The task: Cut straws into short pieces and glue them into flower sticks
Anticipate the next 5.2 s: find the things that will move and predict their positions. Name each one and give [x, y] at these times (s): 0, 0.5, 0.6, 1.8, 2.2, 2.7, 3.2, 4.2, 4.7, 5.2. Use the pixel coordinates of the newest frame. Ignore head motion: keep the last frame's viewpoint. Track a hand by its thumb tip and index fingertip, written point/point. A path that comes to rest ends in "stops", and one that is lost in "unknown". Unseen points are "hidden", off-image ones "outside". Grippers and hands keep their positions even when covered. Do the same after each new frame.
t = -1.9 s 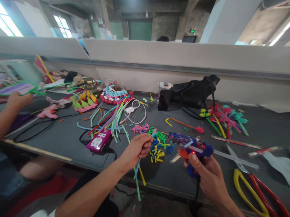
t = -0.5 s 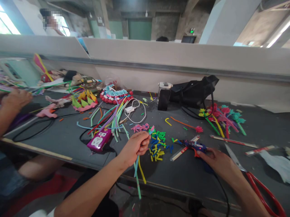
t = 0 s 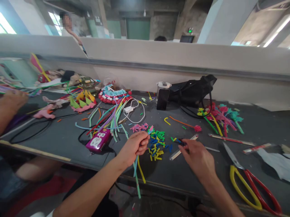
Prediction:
blue stick with pink flower tip: [140, 152] [138, 152] [138, 152] [134, 149] [140, 153] [145, 158] stops
left hand: [148, 134]/[147, 140] [148, 134]/[146, 140] [148, 134]/[146, 140] [143, 130]/[143, 135] [150, 134]/[149, 139] [156, 141]/[154, 145] [158, 142]/[156, 146] [159, 143]/[156, 147] [158, 142]/[156, 147] [156, 140]/[155, 144]
right hand: [183, 145]/[183, 142] [178, 143]/[177, 145] [175, 143]/[175, 144] [147, 149]/[146, 152] [165, 134]/[163, 131] [166, 137]/[165, 136] [164, 137]/[163, 137] [163, 137]/[162, 137] [166, 135]/[163, 134] [167, 137]/[166, 136]

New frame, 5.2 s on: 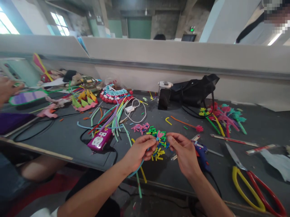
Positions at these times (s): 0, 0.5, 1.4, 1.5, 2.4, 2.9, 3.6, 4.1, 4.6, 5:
blue hot glue gun: [201, 153] [201, 153] [201, 153] [201, 153] [207, 141] [200, 140] [191, 147] [190, 147] [193, 146] [196, 143]
blue stick with pink flower tip: [145, 159] [144, 158] [139, 151] [137, 150] [141, 151] [142, 154] stops
left hand: [158, 140]/[156, 144] [158, 140]/[155, 142] [151, 134]/[149, 139] [149, 133]/[148, 137] [153, 134]/[152, 138] [156, 136]/[155, 141] [158, 138]/[156, 142] stops
right hand: [169, 137]/[167, 136] [169, 140]/[168, 139] [178, 142]/[177, 141] [192, 144]/[192, 143] [206, 153]/[206, 150] [195, 152]/[191, 146] [186, 154]/[184, 154] [186, 155]/[182, 153] [189, 154]/[185, 151] [192, 151]/[192, 157]

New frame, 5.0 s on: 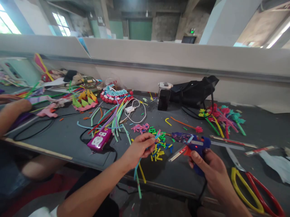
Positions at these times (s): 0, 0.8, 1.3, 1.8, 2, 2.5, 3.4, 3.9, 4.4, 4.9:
blue hot glue gun: [195, 143] [199, 144] [196, 144] [199, 149] stops
blue stick with pink flower tip: [142, 156] [138, 151] [136, 148] [132, 147] [130, 146] [131, 146] [132, 146] [139, 153] [144, 156] [145, 159]
short pink straw piece: hidden hidden hidden hidden hidden hidden hidden [173, 135] [168, 137] [164, 139]
left hand: [157, 139]/[155, 143] [151, 134]/[151, 138] [147, 130]/[146, 134] [142, 129]/[143, 133] [141, 129]/[142, 132] [141, 128]/[141, 133] [143, 129]/[143, 132] [151, 135]/[151, 139] [159, 138]/[158, 143] [162, 140]/[160, 144]
right hand: [191, 151]/[191, 158] [197, 146]/[196, 150] [197, 147]/[200, 154] [168, 129]/[167, 128] [153, 120]/[153, 121] [147, 123]/[149, 122] [146, 121]/[147, 119] [171, 134]/[174, 135] [171, 136]/[170, 134] [167, 140]/[165, 139]

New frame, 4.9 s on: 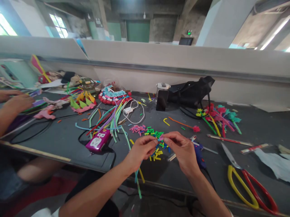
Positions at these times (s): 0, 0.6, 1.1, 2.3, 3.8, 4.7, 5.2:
blue hot glue gun: [198, 150] [198, 150] [198, 150] [198, 150] [198, 150] [194, 145] [195, 144]
blue stick with pink flower tip: [144, 159] [144, 158] [144, 159] [143, 158] [133, 144] [137, 148] [137, 149]
left hand: [160, 140]/[158, 144] [161, 141]/[160, 144] [162, 142]/[160, 144] [160, 141]/[158, 142] [141, 125]/[142, 128] [145, 129]/[146, 133] [147, 130]/[147, 133]
right hand: [165, 139]/[163, 138] [166, 138]/[163, 138] [165, 138]/[163, 139] [164, 143]/[163, 138] [163, 138]/[161, 138] [195, 148]/[201, 149] [195, 151]/[198, 151]

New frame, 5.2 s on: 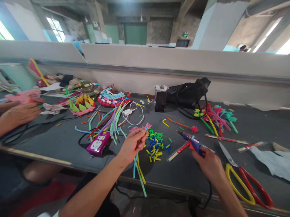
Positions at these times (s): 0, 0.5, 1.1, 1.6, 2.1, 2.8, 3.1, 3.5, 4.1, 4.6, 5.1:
blue hot glue gun: [194, 143] [183, 141] [178, 143] [178, 144] [177, 144] [178, 144] [180, 142] [197, 141] [194, 144] [193, 147] hidden
blue stick with pink flower tip: [137, 150] [140, 154] [140, 155] [141, 155] [140, 155] [140, 155] [140, 155] [140, 154] [140, 155] [138, 154] [133, 152]
left hand: [147, 131]/[147, 135] [149, 135]/[149, 139] [150, 136]/[149, 140] [151, 136]/[149, 141] [151, 136]/[150, 142] [152, 137]/[150, 142] [152, 137]/[151, 141] [150, 136]/[150, 140] [150, 136]/[150, 140] [148, 136]/[148, 139] [142, 132]/[142, 136]
right hand: [194, 150]/[197, 151] [181, 151]/[180, 144] [176, 152]/[176, 150] [174, 153]/[173, 151] [174, 153]/[173, 149] [175, 153]/[175, 148] [176, 152]/[177, 153] [194, 150]/[198, 156] [193, 154]/[196, 162] [190, 153]/[198, 168] [176, 140]/[175, 142]

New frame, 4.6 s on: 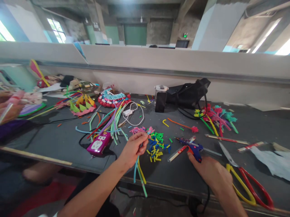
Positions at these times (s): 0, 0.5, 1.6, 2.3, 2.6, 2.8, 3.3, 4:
left hand: [149, 136]/[148, 139] [143, 132]/[143, 137] [143, 131]/[145, 135] [154, 137]/[151, 141] [154, 137]/[152, 143] [155, 138]/[153, 143] stops
right hand: [190, 153]/[199, 169] [176, 140]/[175, 142] [151, 120]/[150, 119] [163, 135]/[161, 135] [159, 136]/[158, 136] stops

